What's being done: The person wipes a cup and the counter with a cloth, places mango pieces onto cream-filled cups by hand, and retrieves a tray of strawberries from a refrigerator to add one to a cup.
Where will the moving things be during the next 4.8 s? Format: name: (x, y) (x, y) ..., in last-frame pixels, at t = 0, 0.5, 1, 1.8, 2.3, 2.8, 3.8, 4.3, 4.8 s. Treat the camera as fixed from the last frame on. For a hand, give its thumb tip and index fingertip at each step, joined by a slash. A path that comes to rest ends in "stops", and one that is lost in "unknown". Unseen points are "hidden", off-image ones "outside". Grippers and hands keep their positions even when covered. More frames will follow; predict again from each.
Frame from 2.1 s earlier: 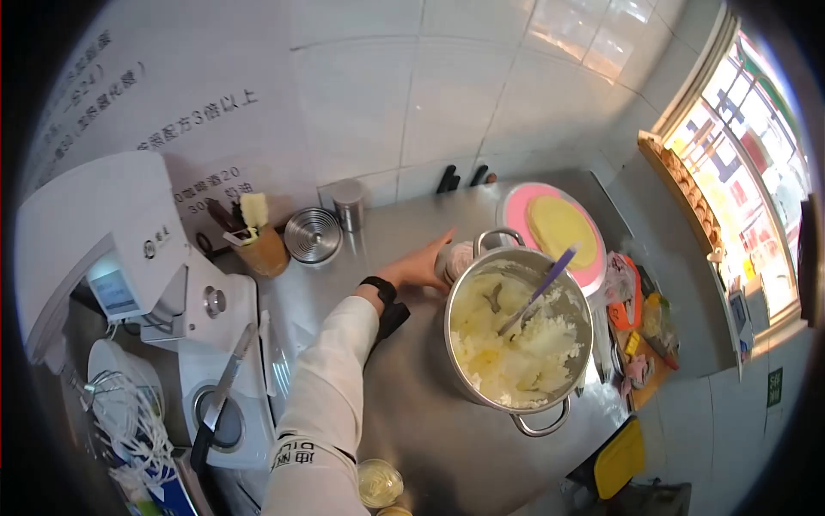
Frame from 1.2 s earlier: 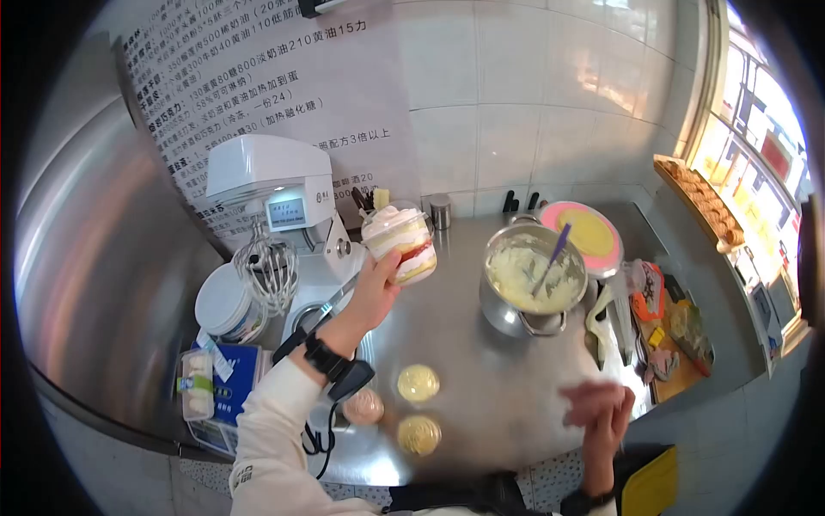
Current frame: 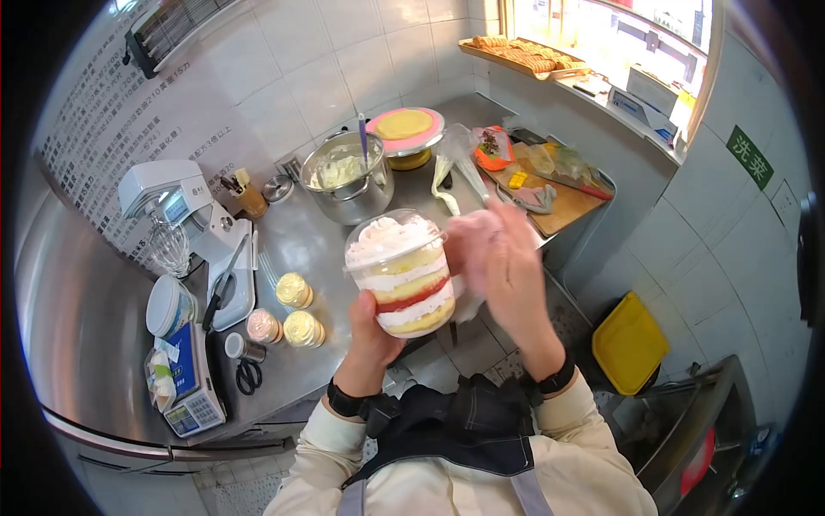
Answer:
layered cake cup with pink cream: (401, 276) (425, 287) (441, 286) (440, 274) (452, 288) (460, 275) (484, 281) (495, 278) (460, 283)
clear plastic dome lid: (393, 241) (421, 256) (438, 256) (437, 247) (450, 263) (460, 272) (484, 277) (495, 275) (460, 279)
pink and grey cloth: (472, 252) (523, 276) (516, 284) (496, 284) (538, 297) (480, 307) (521, 292) (519, 311) (493, 306)
left hand: (357, 294)/(399, 251) (385, 305)/(417, 261) (398, 293)/(439, 257) (404, 273)/(441, 251) (431, 288)/(455, 274) (480, 307)/(464, 270) (496, 324)/(464, 253) (482, 313)/(432, 250) (466, 327)/(437, 272)
right hand: (492, 234)/(467, 227) (566, 248)/(532, 235) (522, 288)/(528, 250) (510, 298)/(512, 277) (549, 275)/(532, 278) (481, 313)/(502, 253) (525, 288)/(511, 255) (547, 272)/(507, 243) (515, 273)/(481, 259)

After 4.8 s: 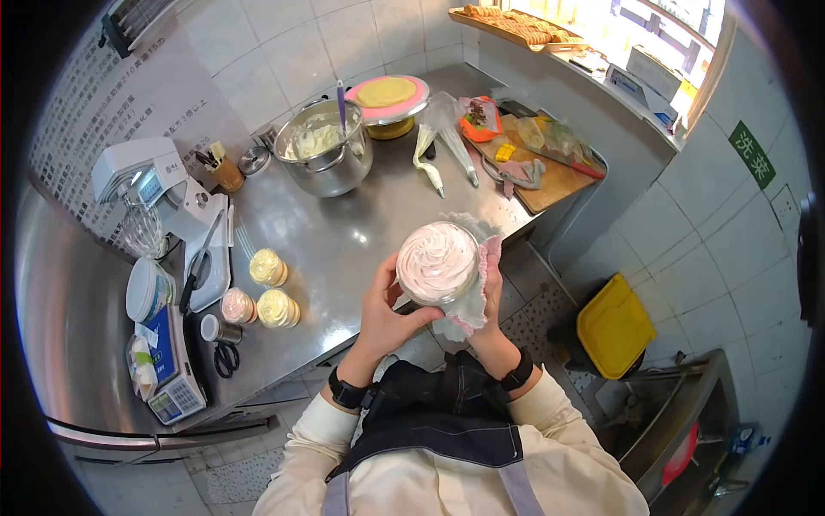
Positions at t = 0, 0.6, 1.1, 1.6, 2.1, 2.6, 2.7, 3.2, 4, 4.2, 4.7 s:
layered cake cup with pink cream: (438, 264) (476, 266) (423, 275) (458, 262) (435, 278) (436, 309) (425, 310) (342, 281) (332, 280) (329, 278) (328, 273)
clear plastic dome lid: (438, 261) (490, 254) (425, 269) (458, 256) (435, 273) (441, 306) (433, 306) (345, 276) (332, 273) (328, 271) (325, 266)
pink and grey cloth: (474, 290) (502, 307) (462, 314) (488, 297) (473, 293) (479, 336) (459, 347) (457, 273) (403, 246) stops
left hand: (444, 314)/(413, 252) (449, 302)/(425, 253) (434, 324)/(418, 269) (444, 302)/(432, 263) (462, 329)/(436, 270) (433, 345)/(414, 270) (426, 346)/(404, 273) (363, 300)/(337, 276) (351, 298)/(324, 268) (345, 297)/(318, 268) (343, 288)/(314, 266)
right hand: (499, 256)/(462, 237) (444, 268)/(409, 259) (467, 287)/(456, 253) (511, 262)/(488, 231) (481, 268)/(476, 236) (464, 298)/(434, 267) (463, 304)/(425, 278) (456, 246)/(448, 235) (327, 285)/(325, 248) (321, 280)/(326, 246) (325, 287)/(321, 231)

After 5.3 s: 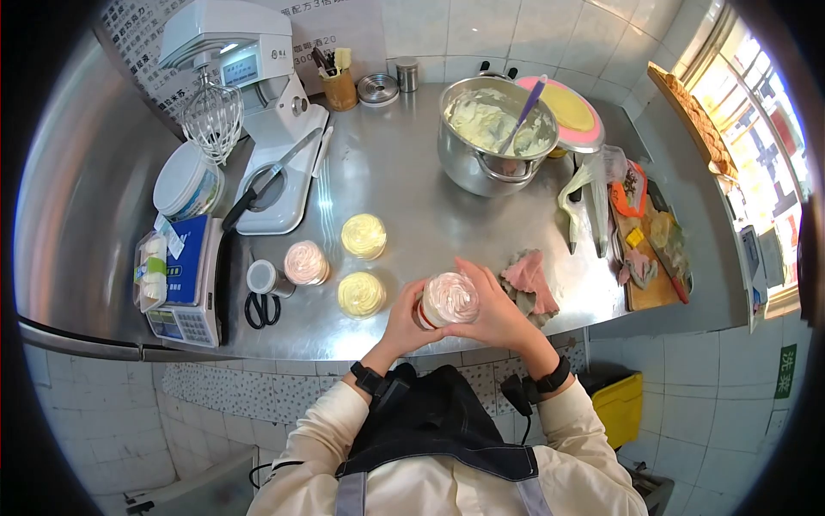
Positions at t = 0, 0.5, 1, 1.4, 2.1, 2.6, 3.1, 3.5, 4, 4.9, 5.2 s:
layered cake cup with pink cream: (446, 302) (442, 283) stops
layered cake cup with pink cream: (307, 263) (307, 263) (307, 263) (307, 263) (307, 263) (306, 289) (310, 296) (316, 292) (311, 279) stops
cake cup with yellow cream: (361, 295) (361, 295) (361, 295) (361, 295) (361, 295) (361, 295) (361, 295) (361, 295) (361, 295) (324, 331) (320, 324)
clear plastic dome lid: (451, 297) (521, 266) (488, 239) stops
clear plastic dome lid: (304, 261) (304, 261) (304, 261) (304, 261) (304, 261) (309, 284) (309, 292) (436, 211) (445, 219) stops
clear plastic dome lid: (360, 294) (360, 294) (360, 294) (360, 294) (360, 294) (360, 294) (360, 294) (360, 294) (360, 294) (337, 326) (323, 319)
left hand: (450, 328)/(432, 281) (448, 305)/(425, 271) (411, 356)/(401, 323) (343, 412)/(360, 419) (266, 353)/(285, 347) (332, 310)/(299, 274) (338, 320)/(299, 277) (334, 309)/(298, 280) (327, 297)/(304, 273) (356, 347)/(329, 302) (350, 349)/(322, 299)
right hand: (449, 332)/(463, 258) (505, 296)/(537, 235) (494, 268)/(487, 216) (446, 328)/(440, 320) (336, 319)/(328, 294) (308, 303)/(300, 262) (299, 323)/(300, 267) (407, 238)/(436, 178) (380, 293)/(379, 239) (328, 347)/(320, 304) (321, 352)/(306, 301)

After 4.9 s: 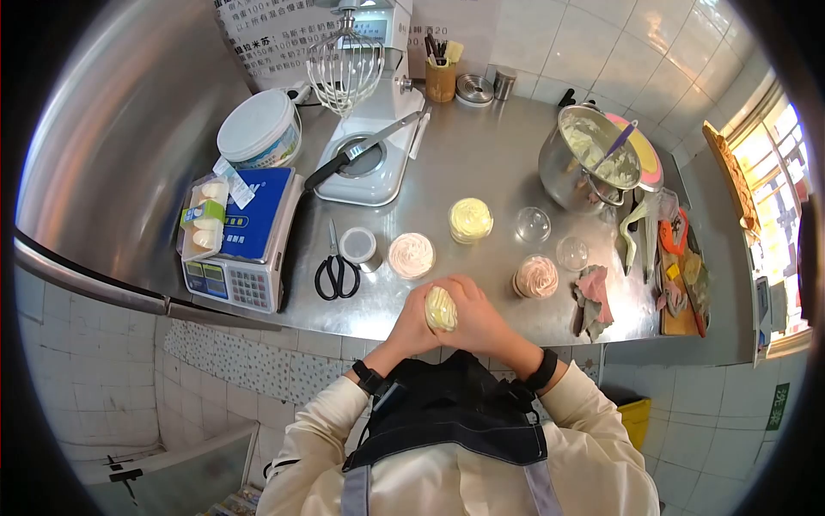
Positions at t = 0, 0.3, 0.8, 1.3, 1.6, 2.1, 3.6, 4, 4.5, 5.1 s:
cake cup with yellow cream: (441, 310) (437, 302) (400, 317) (404, 305) stops
cake cup with yellow cream: (470, 221) (470, 221) (470, 221) (464, 224) (480, 251) (488, 342) (475, 306) stops
clear plastic dome lid: (442, 307) (440, 297) (520, 187) (515, 159) (515, 159) (515, 159) (515, 159) hidden hidden hidden
clear plastic dome lid: (470, 217) (470, 217) (470, 217) (464, 222) (479, 249) (487, 339) (487, 241) stops
clear plastic glove: hidden hidden hidden hidden hidden hidden hidden (718, 272) (699, 266) (730, 284)
left hand: (456, 330)/(438, 282) (457, 330)/(434, 277) (412, 340)/(387, 296) (415, 330)/(390, 287) (371, 348)/(358, 320) (506, 364)/(492, 315) (460, 357)/(443, 322) (547, 369)/(543, 351) (669, 291)/(666, 269) (710, 291)/(708, 290)
right hand: (439, 326)/(441, 282) (437, 330)/(439, 275) (533, 214)/(506, 167) (471, 247)/(449, 204) (491, 277)/(473, 235) (493, 368)/(494, 317) (574, 295)/(582, 269) (690, 334)/(694, 326) (696, 269)/(696, 266) (723, 287)/(728, 289)

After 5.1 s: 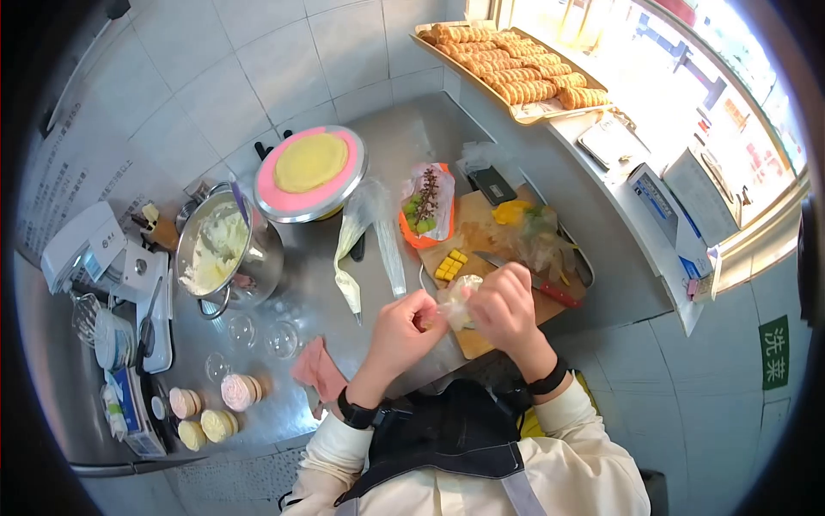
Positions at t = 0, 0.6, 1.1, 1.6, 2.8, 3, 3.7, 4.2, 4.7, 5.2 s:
clear plastic glove: (459, 302) (463, 324) (500, 311) (499, 318) (430, 294) (420, 290) (424, 305) (407, 313) (418, 322) (427, 292)
left hand: (445, 316)/(436, 318) (402, 335)/(456, 313) (444, 321)/(449, 298) (440, 334)/(482, 311) (435, 302)/(430, 275) (414, 304)/(417, 291) (385, 304)/(413, 270) (378, 306)/(392, 275) (409, 285)/(413, 277) (443, 270)/(434, 254)
right hand: (470, 297)/(478, 300) (498, 333)/(514, 338) (521, 315)/(538, 313) (526, 268)/(514, 272) (451, 314)/(460, 297) (440, 322)/(448, 316) (453, 344)/(462, 340) (440, 336)/(440, 332) (448, 362)/(447, 362) (483, 318)/(475, 312)

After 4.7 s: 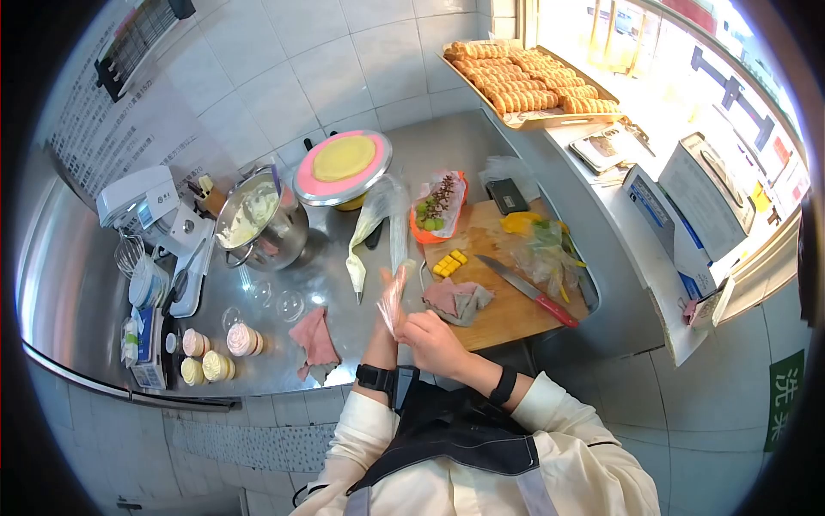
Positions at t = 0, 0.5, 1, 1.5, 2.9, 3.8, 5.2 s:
pink and grey cloth: (456, 299) (452, 295) (495, 303) (528, 297) stops
clear plastic glove: (392, 297) (418, 281) (445, 285) (444, 378) (240, 463) (197, 419) (189, 407)
bunch of mango cubes: (449, 263) (449, 263) (449, 263) (441, 284) (230, 448) (191, 406) (183, 395)
left hand: (396, 266)/(406, 263) (435, 262)/(433, 249) (463, 271)/(456, 254) (434, 339)/(475, 361) (226, 436)/(237, 425) (188, 400)/(200, 390) (182, 382)/(197, 379)
right hand: (407, 337)/(403, 334) (466, 315)/(459, 307) (508, 285)/(505, 271) (443, 292)/(445, 280) (234, 434)/(222, 429) (212, 366)/(208, 363) (193, 381)/(185, 376)

